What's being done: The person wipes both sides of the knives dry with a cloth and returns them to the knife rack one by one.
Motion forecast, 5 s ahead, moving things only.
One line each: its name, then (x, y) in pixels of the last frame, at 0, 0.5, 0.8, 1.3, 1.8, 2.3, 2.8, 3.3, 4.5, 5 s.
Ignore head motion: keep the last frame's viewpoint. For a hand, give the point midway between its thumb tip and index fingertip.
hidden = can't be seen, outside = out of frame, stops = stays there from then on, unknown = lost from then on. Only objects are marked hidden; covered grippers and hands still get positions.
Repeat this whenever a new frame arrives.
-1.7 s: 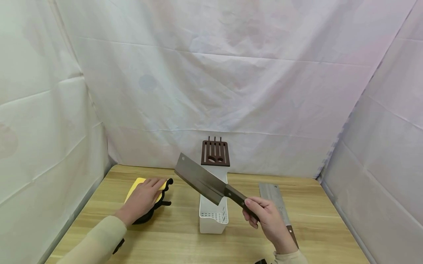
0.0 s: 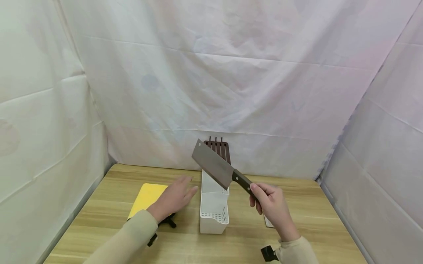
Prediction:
dark-handled cleaver: (221, 172) (226, 165) (230, 161) (230, 159) (229, 158) (230, 156) (231, 155) (226, 150) (215, 150) (212, 147)
left hand: (194, 183) (202, 185) (205, 184) stops
right hand: (250, 190) (253, 183) (254, 178) (254, 174) (252, 172) (249, 170) (255, 167) (249, 158) (229, 148) (223, 139)

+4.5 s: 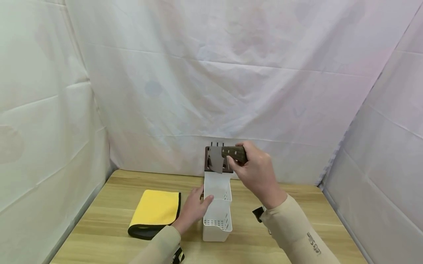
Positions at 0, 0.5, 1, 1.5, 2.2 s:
dark-handled cleaver: (219, 155) (216, 152) (215, 150) (214, 149) (213, 147)
right hand: (233, 153) (227, 145) (223, 140) (220, 138) (215, 135)

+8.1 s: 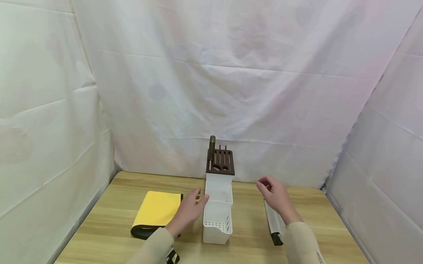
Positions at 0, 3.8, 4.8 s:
yellow cloth with black trim: (157, 213) (159, 213) (162, 201)
wide cleaver with brown wooden handle: (275, 219) (283, 218) (270, 198)
left hand: (204, 193) (170, 212) (163, 197)
right hand: (257, 185) (300, 248) (288, 227)

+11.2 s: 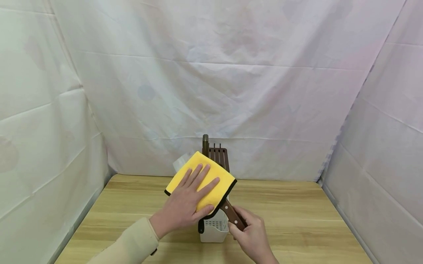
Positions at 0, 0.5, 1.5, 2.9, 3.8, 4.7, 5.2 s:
yellow cloth with black trim: (200, 183) (195, 177) (188, 172) (202, 185) (193, 174) (197, 185) (190, 187)
left hand: (217, 193) (209, 184) (202, 177) (220, 198) (208, 182) (216, 198) (209, 200)

